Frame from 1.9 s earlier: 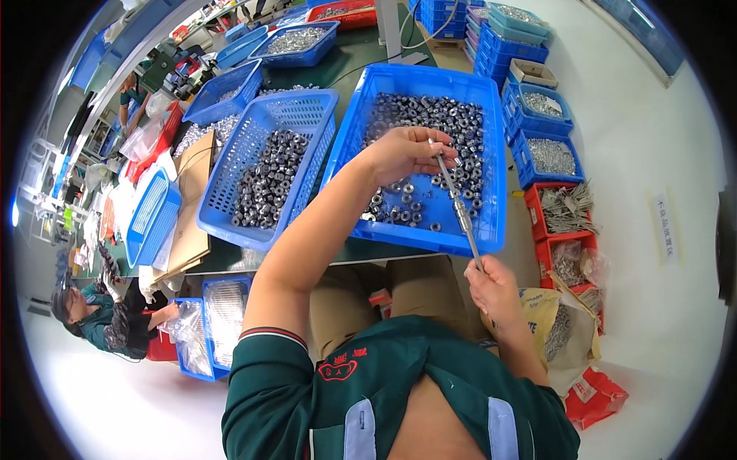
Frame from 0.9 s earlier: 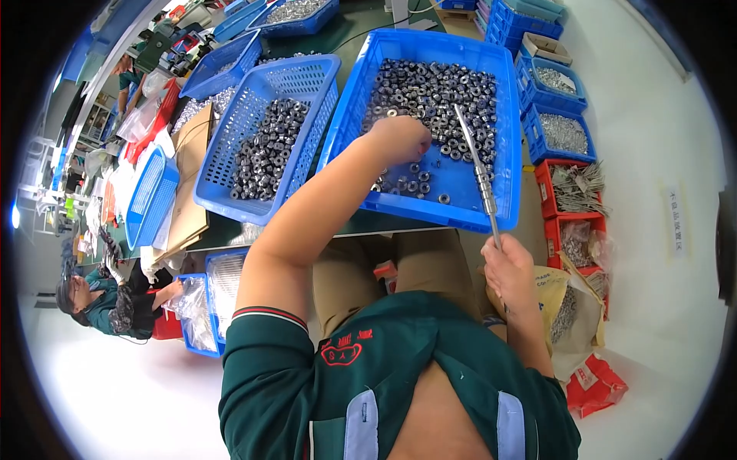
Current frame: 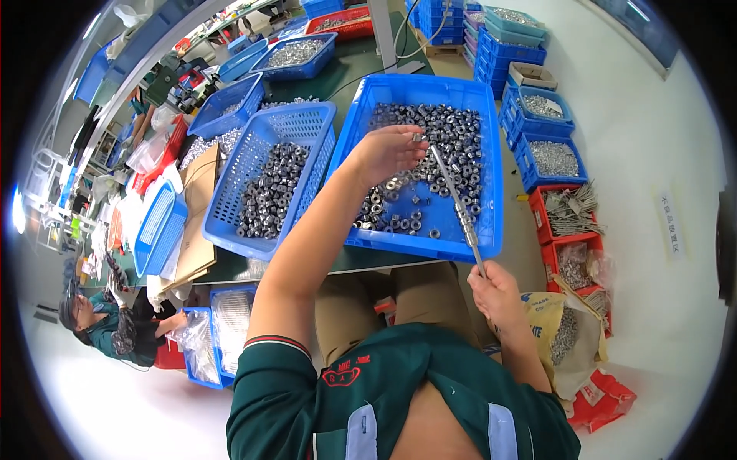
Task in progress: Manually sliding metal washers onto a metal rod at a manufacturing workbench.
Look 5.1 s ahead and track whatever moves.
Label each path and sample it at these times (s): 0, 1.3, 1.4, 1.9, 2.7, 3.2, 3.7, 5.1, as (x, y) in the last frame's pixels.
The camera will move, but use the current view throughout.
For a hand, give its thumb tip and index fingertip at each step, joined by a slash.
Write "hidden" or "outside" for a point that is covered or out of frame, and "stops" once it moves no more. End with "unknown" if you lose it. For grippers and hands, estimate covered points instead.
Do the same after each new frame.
small metal washer: hidden hidden hidden (427, 143) (437, 162) (442, 173) (445, 175) hidden
left hand: (411, 136)/(420, 131) (421, 207)/(419, 198) (419, 201)/(418, 193) (421, 139)/(425, 138) (435, 153)/(440, 148) (440, 165)/(451, 157) (443, 168)/(456, 161) (418, 131)/(422, 147)

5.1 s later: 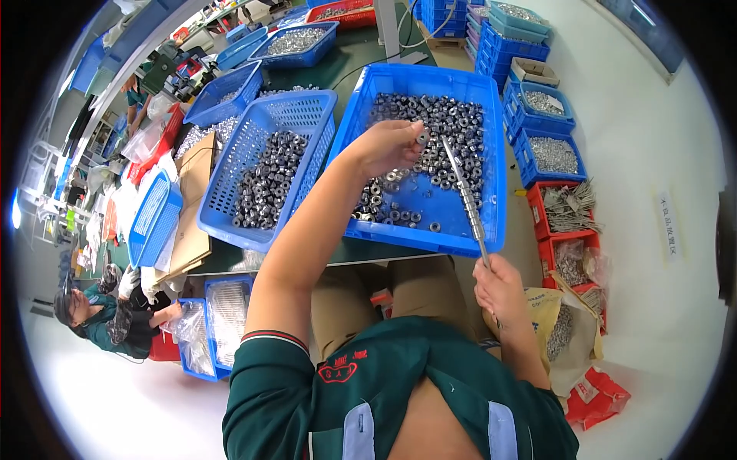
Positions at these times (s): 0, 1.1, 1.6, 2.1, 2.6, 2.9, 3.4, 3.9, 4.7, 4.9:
long metal rod with stacked washers: (478, 230) (468, 229) (475, 228) (473, 225) (467, 225) (468, 225) (464, 229) (466, 221) (480, 234) (478, 232)
small metal washer: (423, 138) (445, 172) hidden hidden hidden hidden hidden hidden hidden hidden
small metal washer: hidden hidden hidden hidden (422, 133) (429, 136) (429, 138) (446, 162) hidden hidden
left hand: (421, 121)/(424, 138) (449, 164)/(453, 169) (410, 185)/(411, 176) (410, 189)/(410, 186) (418, 128)/(419, 131) (422, 130)/(429, 130) (422, 130)/(427, 134) (440, 159)/(451, 155) (415, 209)/(418, 201) (416, 180)/(416, 174)

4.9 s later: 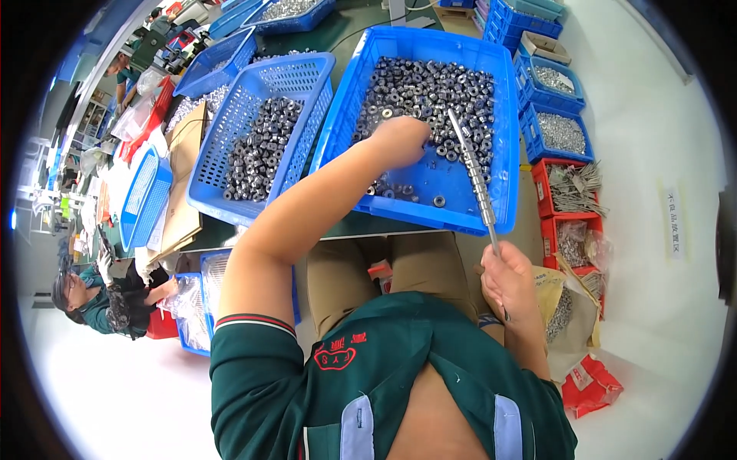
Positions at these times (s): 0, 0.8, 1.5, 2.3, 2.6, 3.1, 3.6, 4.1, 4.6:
small metal washer: hidden (438, 117) (455, 135) hidden hidden hidden hidden hidden hidden
small metal washer: hidden hidden hidden hidden hidden (433, 107) (433, 110) (446, 134) hidden
left hand: (420, 151)/(420, 144) (434, 107)/(439, 112) (436, 123)/(436, 133) (418, 158)/(422, 152) (414, 168)/(420, 157) (426, 101)/(436, 100) (429, 102)/(439, 106) (444, 129)/(452, 133) (416, 203)/(422, 188)

